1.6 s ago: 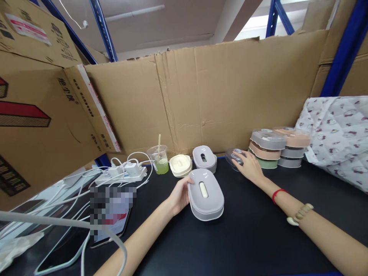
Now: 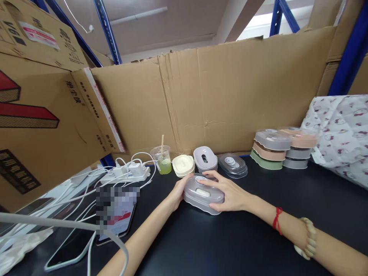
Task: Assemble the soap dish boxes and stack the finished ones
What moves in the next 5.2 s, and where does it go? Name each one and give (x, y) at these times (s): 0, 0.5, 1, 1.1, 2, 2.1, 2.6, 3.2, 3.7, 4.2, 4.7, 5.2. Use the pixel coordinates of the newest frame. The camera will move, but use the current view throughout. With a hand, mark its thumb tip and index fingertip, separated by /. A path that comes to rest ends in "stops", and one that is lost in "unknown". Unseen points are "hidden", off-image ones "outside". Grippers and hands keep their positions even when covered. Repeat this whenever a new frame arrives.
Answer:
gray soap dish body: (204, 198) (201, 194) (202, 188) (203, 185) (243, 156) (243, 156) (242, 159) (241, 158) (247, 164) stops
gray soap dish body: (205, 159) (205, 159) (205, 159) (205, 159) (205, 159) (205, 159) (205, 159) (205, 159) (205, 159) (208, 156) (198, 181) (202, 191)
clear plastic lid: (204, 190) (202, 189) (202, 184) (203, 182) (242, 153) (242, 153) (242, 156) (241, 155) (246, 158) stops
cream soap dish tray: (183, 164) (183, 164) (183, 164) (183, 164) (183, 164) (183, 164) (183, 164) (181, 166) (184, 176) (192, 186) (194, 181) (199, 188)
left hand: (192, 174)/(198, 178) (191, 173)/(196, 176) (184, 168)/(194, 174) (181, 167)/(192, 170) (193, 174)/(196, 178) (194, 175)/(195, 178) (191, 179)/(193, 175) (184, 175)/(185, 176) (182, 177)/(179, 173) (184, 177)/(189, 174) (189, 173)/(190, 170) (199, 174)/(199, 173)
right hand: (210, 206)/(195, 182) (205, 210)/(193, 186) (211, 205)/(195, 184) (211, 199)/(197, 183) (239, 157)/(244, 151) (238, 157)/(243, 150) (236, 162)/(239, 156) (236, 158)/(233, 158) (212, 178)/(205, 166) (215, 173)/(208, 171) (209, 183)/(206, 173) (209, 175)/(208, 175)

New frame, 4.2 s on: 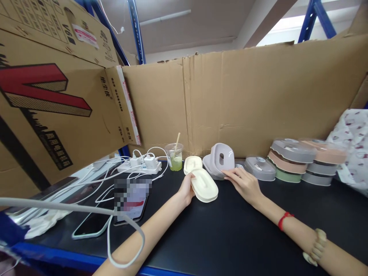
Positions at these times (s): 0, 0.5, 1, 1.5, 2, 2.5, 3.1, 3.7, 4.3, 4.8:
gray soap dish body: (223, 158) (210, 182) (214, 192) (213, 196) (213, 201) (214, 201) (212, 200) (209, 199) (211, 195) (213, 196)
clear plastic lid: (260, 166) (260, 166) (260, 166) (260, 166) (260, 166) (260, 166) (260, 166) (260, 166) (213, 185) (213, 187)
clear plastic lid: (241, 167) (241, 167) (241, 167) (238, 171) (231, 176) (236, 174) (236, 170) (238, 170) (245, 176) (245, 176)
cream soap dish tray: (204, 186) (209, 180) (214, 188) (212, 192) (212, 196) (212, 197) (210, 196) (208, 195) (210, 188) (212, 190)
left hand: (195, 176)/(200, 174) (202, 172)/(202, 170) (212, 175)/(211, 174) (203, 177)/(207, 178) (203, 180)/(209, 178) (204, 175)/(206, 178) (201, 175)/(203, 179) (199, 174)/(200, 180) (193, 172)/(202, 176) (202, 171)/(204, 173)
right hand: (227, 177)/(221, 173) (222, 185)/(219, 175) (222, 177)/(219, 177) (234, 176)/(232, 167) (222, 181)/(223, 169) (232, 176)/(230, 167) (234, 175)/(232, 168) (231, 173)/(233, 165) (215, 193)/(212, 173) (213, 203)/(211, 179)

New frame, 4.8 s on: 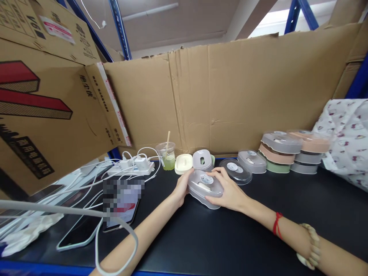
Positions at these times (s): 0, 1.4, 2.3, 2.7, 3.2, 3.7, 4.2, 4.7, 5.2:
gray soap dish body: (205, 192) (205, 190) (234, 151) (251, 154) stops
gray soap dish body: (202, 159) (202, 159) (202, 159) (202, 159) (202, 159) (210, 162) (202, 172) (205, 181) (210, 185)
clear plastic lid: (206, 184) (206, 184) (234, 148) (251, 150) stops
cream soap dish tray: (184, 163) (184, 163) (184, 163) (185, 163) (190, 171) (196, 179) (193, 177) (202, 178) (208, 184)
left hand: (194, 169)/(197, 171) (193, 168)/(197, 171) (184, 166)/(187, 164) (191, 172)/(190, 166) (184, 174)/(183, 176) (185, 174)/(186, 176) (185, 166)/(189, 166) (197, 177)/(195, 165) (205, 178)/(205, 173)
right hand: (206, 200)/(204, 176) (207, 197)/(203, 177) (231, 163)/(232, 147) (243, 155)/(247, 149) (221, 171)/(215, 162) (219, 173)/(211, 171) (214, 181)/(207, 179) (213, 175)/(212, 162) (215, 171)/(213, 181)

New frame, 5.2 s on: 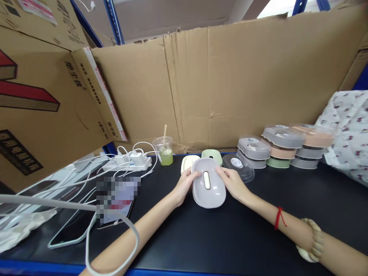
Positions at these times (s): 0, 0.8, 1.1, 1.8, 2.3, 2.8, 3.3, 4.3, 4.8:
gray soap dish body: (208, 183) (207, 197) (205, 180) (203, 184) (203, 184) (210, 160) (257, 139) stops
green soap dish body: (212, 156) (212, 156) (212, 156) (212, 156) (212, 156) (212, 156) (212, 156) (210, 164) (201, 177)
clear plastic lid: (239, 166) (230, 165) (207, 173) (205, 177) (204, 178) (210, 156) (257, 135) stops
cream soap dish tray: (206, 180) (206, 192) (205, 175) (204, 178) (202, 179) hidden hidden hidden hidden
cream soap dish tray: (189, 163) (189, 163) (189, 163) (189, 163) (189, 163) (189, 163) (189, 166) (188, 174) (196, 176)
left hand: (203, 173)/(204, 169) (199, 177)/(202, 174) (193, 164)/(197, 161) (195, 162)/(196, 162) (195, 165)/(195, 164) (184, 157)/(186, 155) (189, 169)/(190, 162) (178, 174)/(178, 174) (197, 168)/(196, 169)
right hand: (214, 166)/(212, 177) (222, 170)/(225, 156) (208, 181)/(205, 162) (205, 187)/(199, 167) (204, 192)/(198, 171) (214, 173)/(211, 159) (250, 144)/(254, 133) (210, 177)/(207, 171) (201, 193)/(195, 188)

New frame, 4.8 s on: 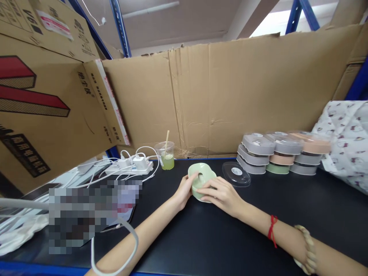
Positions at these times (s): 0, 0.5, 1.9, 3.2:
clear plastic lid: (236, 173) (236, 173) (223, 172) (207, 181)
cream soap dish tray: (198, 180) (202, 175) (203, 183) (205, 184)
left hand: (198, 173)/(197, 174) (199, 169)/(198, 167) (195, 176)/(201, 176) (198, 171)/(207, 173)
right hand: (202, 198)/(196, 192) (207, 181)/(211, 162) (220, 176)/(219, 165) (205, 199)/(199, 174)

